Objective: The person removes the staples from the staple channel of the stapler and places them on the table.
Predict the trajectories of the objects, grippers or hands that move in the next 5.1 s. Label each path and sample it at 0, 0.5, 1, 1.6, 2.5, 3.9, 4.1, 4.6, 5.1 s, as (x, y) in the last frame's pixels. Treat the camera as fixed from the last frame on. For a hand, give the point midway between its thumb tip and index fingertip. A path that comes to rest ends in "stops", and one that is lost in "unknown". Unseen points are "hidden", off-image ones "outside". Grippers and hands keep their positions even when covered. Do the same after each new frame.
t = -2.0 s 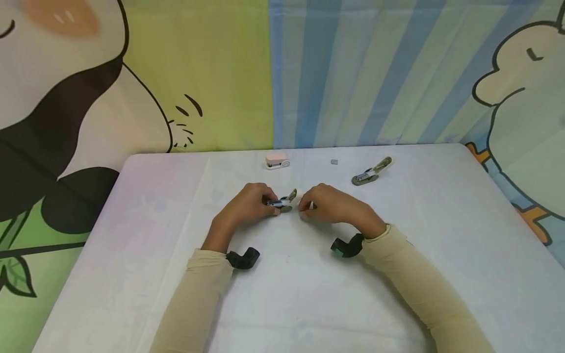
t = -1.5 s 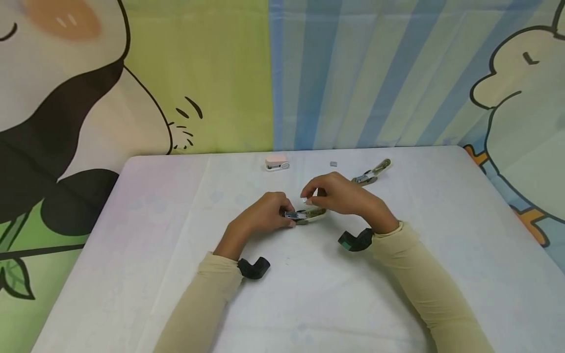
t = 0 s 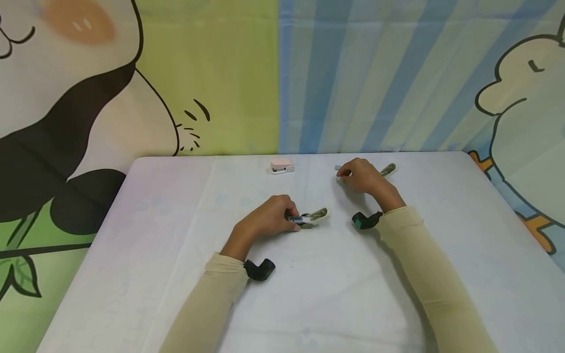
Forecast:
white and olive stapler: (307, 219) (307, 220) (311, 220) (327, 223) (384, 206) (391, 204) stops
pink stapler: (282, 167) (282, 167) (282, 167) (282, 167) (282, 167) (290, 167) (285, 167) (281, 169) (286, 188)
left hand: (296, 227) (296, 227) (296, 227) (310, 228) (362, 210) (296, 166) (279, 160) (277, 170) (284, 190)
right hand: (338, 178) (337, 178) (319, 198) (337, 215) (392, 199) (334, 181) (304, 172) (281, 168) (285, 190)

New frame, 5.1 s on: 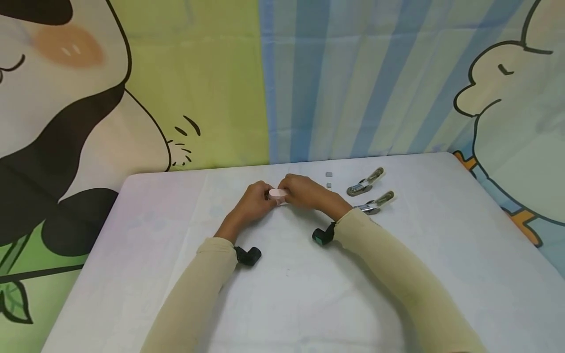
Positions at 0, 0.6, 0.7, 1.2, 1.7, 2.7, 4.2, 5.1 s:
pink stapler: (278, 196) (290, 224) (289, 225) (293, 223) (300, 223) (287, 227) (295, 226) (302, 222)
small strip of staples: hidden hidden hidden hidden hidden hidden (292, 214) (322, 192)
left hand: (276, 198) (289, 231) stops
right hand: (277, 198) (289, 229) (291, 228) (297, 225) (309, 222) (287, 229) (291, 217) (321, 195)

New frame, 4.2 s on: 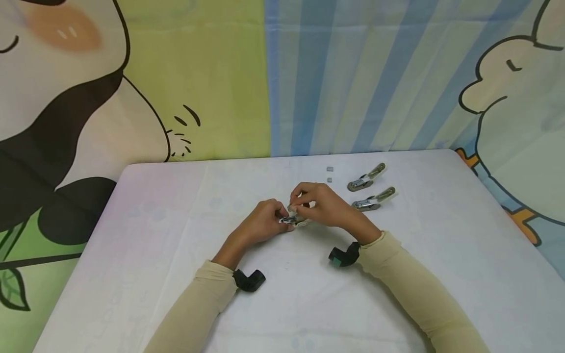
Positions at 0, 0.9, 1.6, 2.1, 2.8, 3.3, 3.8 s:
pink stapler: (295, 221) (302, 217) (302, 217) (303, 217) (310, 223) (350, 226) hidden
small strip of staples: (292, 209) (323, 187) (326, 189) stops
left hand: (288, 226) (288, 225) (289, 225) (288, 225) (294, 230) (333, 236) unknown
right hand: (291, 211) (322, 190) (326, 191) (320, 194) (323, 220) (362, 220) unknown

